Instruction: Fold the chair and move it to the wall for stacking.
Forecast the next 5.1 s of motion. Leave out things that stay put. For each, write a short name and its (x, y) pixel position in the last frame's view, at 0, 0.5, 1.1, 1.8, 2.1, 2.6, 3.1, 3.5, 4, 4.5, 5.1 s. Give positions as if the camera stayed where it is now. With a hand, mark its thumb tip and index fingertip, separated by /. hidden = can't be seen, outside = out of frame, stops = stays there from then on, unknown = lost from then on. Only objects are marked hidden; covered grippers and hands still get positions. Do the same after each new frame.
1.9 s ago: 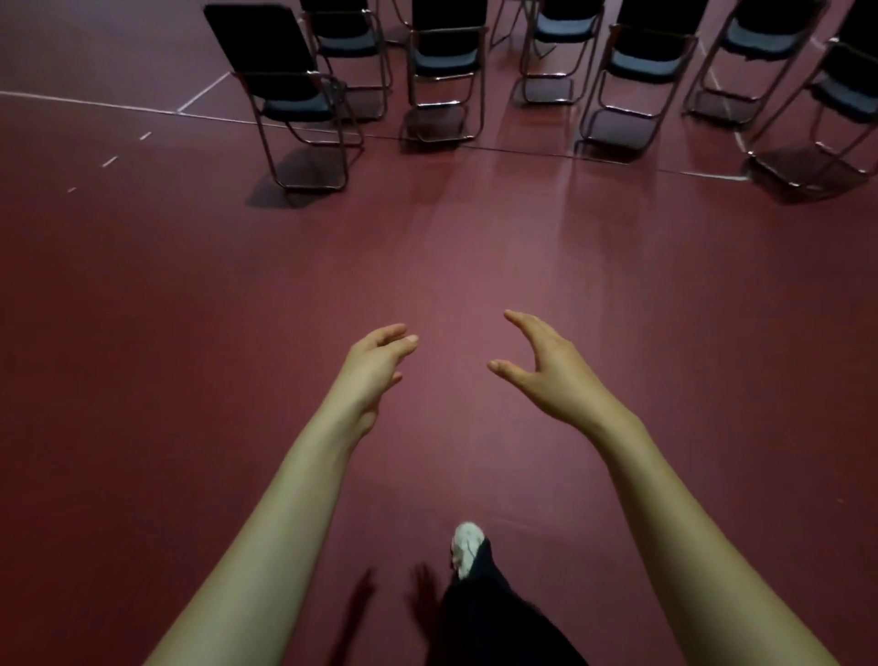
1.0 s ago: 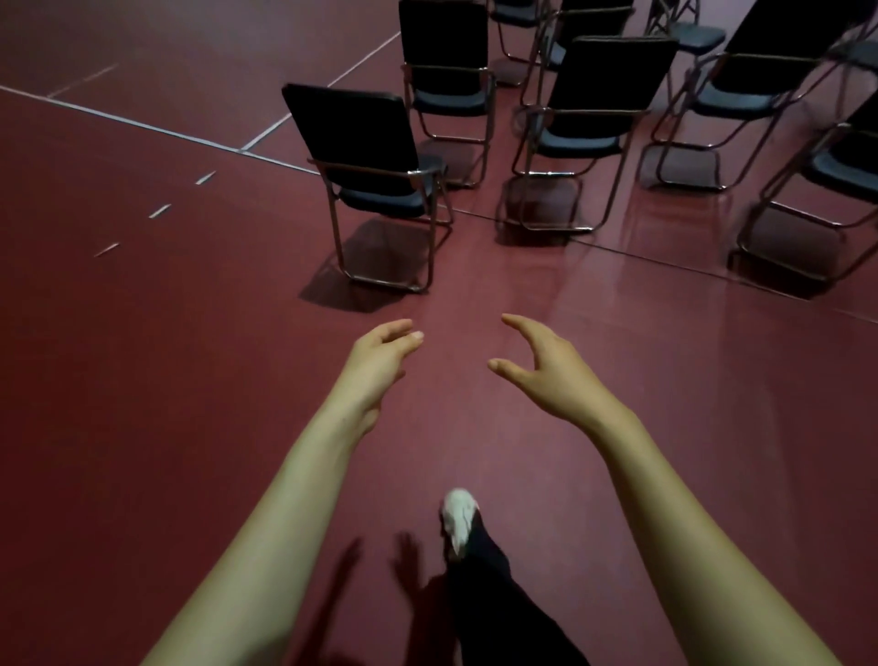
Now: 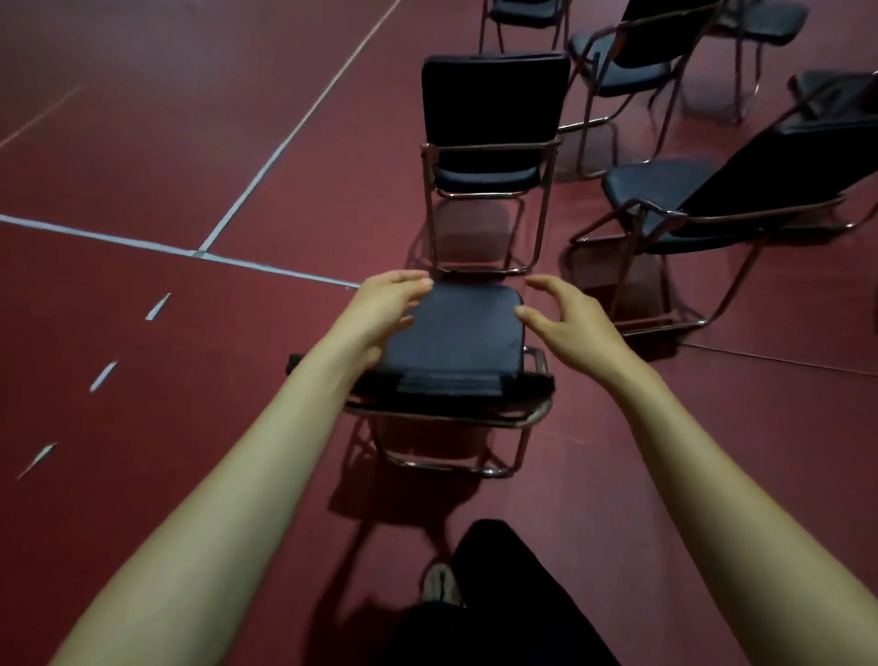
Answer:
black padded folding chair with chrome frame: (442, 373) (442, 373) (451, 376) (440, 378) (440, 377) (433, 401) (433, 409) (446, 389) (444, 401) (439, 385) (441, 406)
left hand: (431, 288)/(434, 279) (430, 208)/(421, 205) (448, 281)/(439, 286) (444, 278)/(437, 288) (443, 270)/(431, 283) (431, 277)/(418, 290) (422, 290)/(407, 305) (423, 301)/(406, 311) (406, 316)/(404, 311) (361, 296)/(359, 301) (345, 352)/(276, 372)
right hand: (517, 309)/(526, 280) (467, 222)/(479, 214) (467, 282)/(475, 287) (464, 276)/(475, 289) (460, 269)/(474, 280) (443, 280)/(468, 285) (429, 309)/(464, 298) (427, 317)/(465, 315) (439, 336)/(459, 320) (431, 344)/(451, 325) (420, 361)/(443, 338)

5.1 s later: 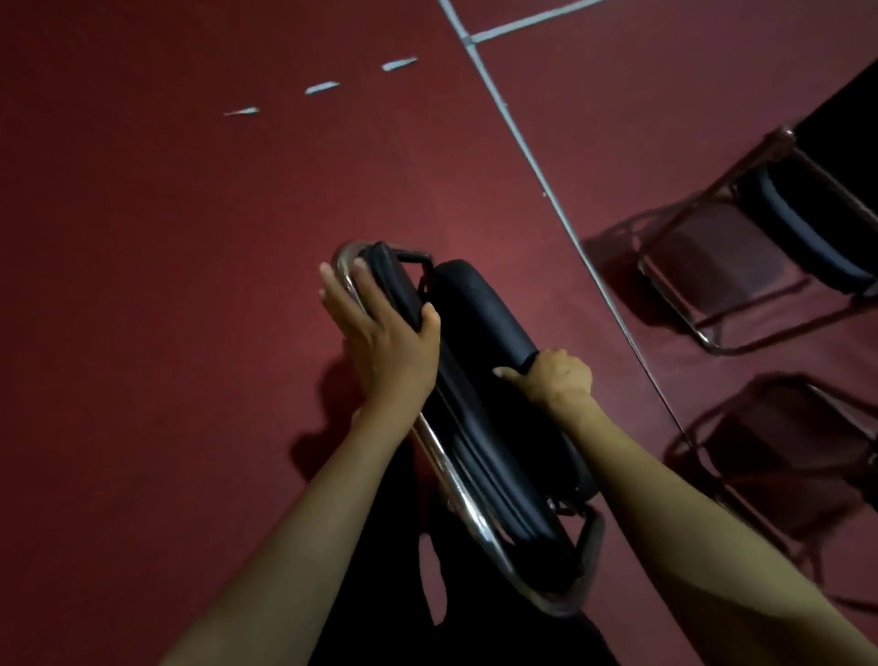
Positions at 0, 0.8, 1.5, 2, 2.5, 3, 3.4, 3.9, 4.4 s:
black padded folding chair with chrome frame: (473, 412) (393, 486) outside outside hidden hidden hidden hidden hidden
left hand: (429, 305)/(355, 262) (339, 476)/(276, 467) outside unknown
right hand: (498, 363)/(544, 362) (422, 419)/(441, 404) outside outside unknown

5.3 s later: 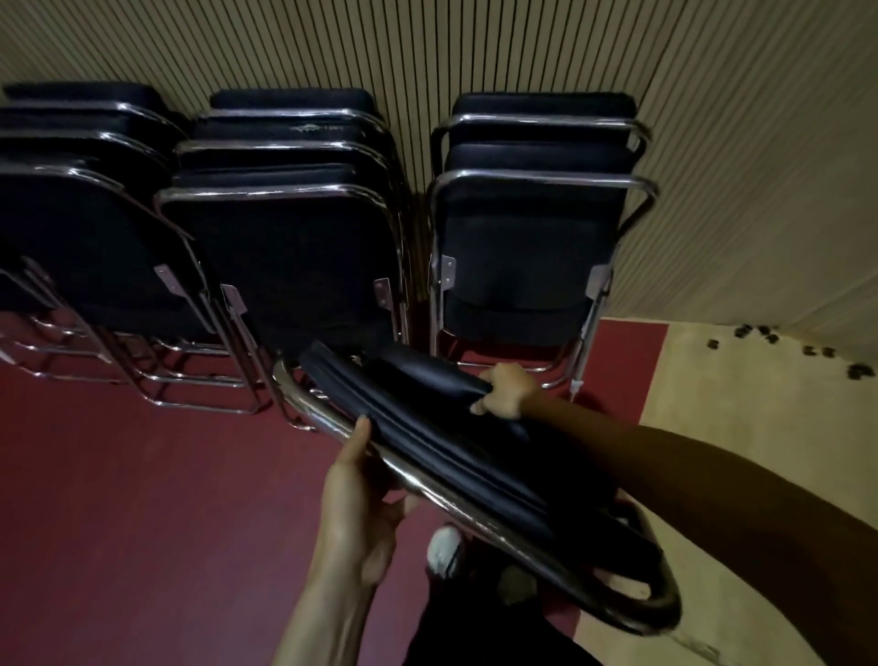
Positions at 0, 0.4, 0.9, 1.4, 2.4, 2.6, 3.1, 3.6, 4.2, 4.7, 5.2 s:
black padded folding chair with chrome frame: (480, 460) (521, 371) (563, 319) (564, 307) (552, 287) (557, 273) (560, 220) (557, 211) (545, 234) (545, 234) hidden
left hand: (376, 414)/(410, 425) (454, 322)/(480, 335) (530, 301)/(533, 304) (535, 290)/(535, 302) (510, 248)/(531, 263) (513, 237)/(535, 249) (507, 185)/(522, 192) (513, 185)/(523, 193) (345, 314)/(347, 306) outside unknown
right hand: (472, 412)/(475, 399) (503, 359)/(504, 351) (522, 320)/(512, 307) (512, 301)/(512, 293) (595, 307)/(573, 268) (595, 288)/(574, 251) (574, 212)/(564, 178) (560, 217)/(557, 167) (399, 295)/(379, 255) outside unknown

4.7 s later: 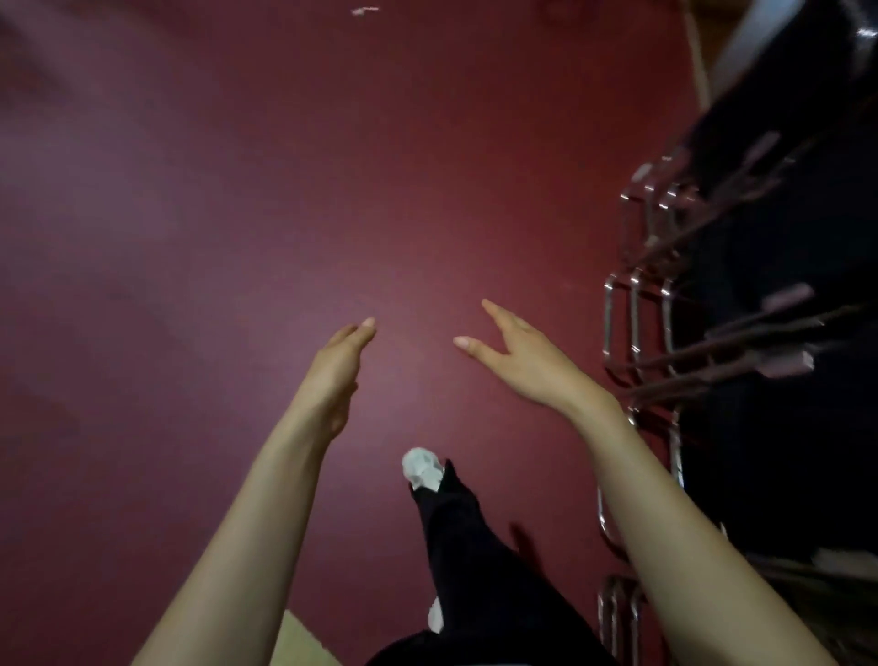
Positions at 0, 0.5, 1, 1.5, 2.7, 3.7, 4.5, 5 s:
left hand: (375, 321)/(359, 320) (32, 225)/(40, 242) outside outside outside outside outside outside
right hand: (455, 338)/(482, 297) (102, 190)/(108, 160) outside outside outside outside outside outside

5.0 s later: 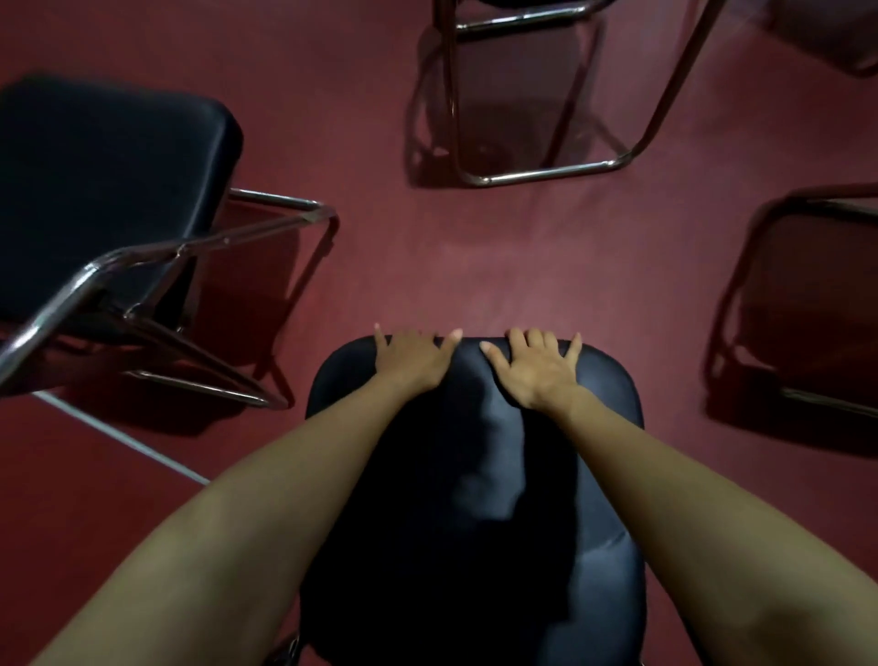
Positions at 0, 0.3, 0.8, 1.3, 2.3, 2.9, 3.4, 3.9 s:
black padded folding chair with chrome frame: (473, 529) (475, 540) (479, 596) outside outside outside outside outside
left hand: (455, 333)/(430, 339) (455, 327)/(430, 346) (453, 375)/(422, 379) (444, 648)/(388, 580) outside unknown
right hand: (486, 343)/(512, 335) (481, 338)/(517, 338) (490, 392)/(532, 373) outside/(581, 595) unknown

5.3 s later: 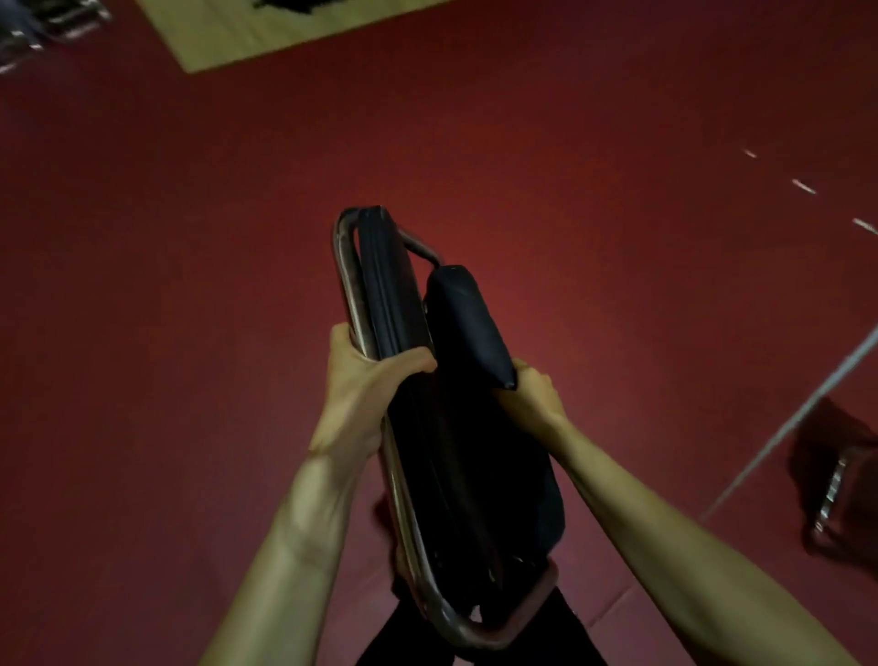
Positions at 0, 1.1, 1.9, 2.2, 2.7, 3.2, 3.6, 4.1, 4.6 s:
black padded folding chair with chrome frame: (450, 419) outside outside outside outside outside outside outside outside
left hand: (432, 363)/(391, 327) outside outside outside outside outside outside outside outside
right hand: (501, 391)/(499, 373) outside outside outside outside outside outside outside outside

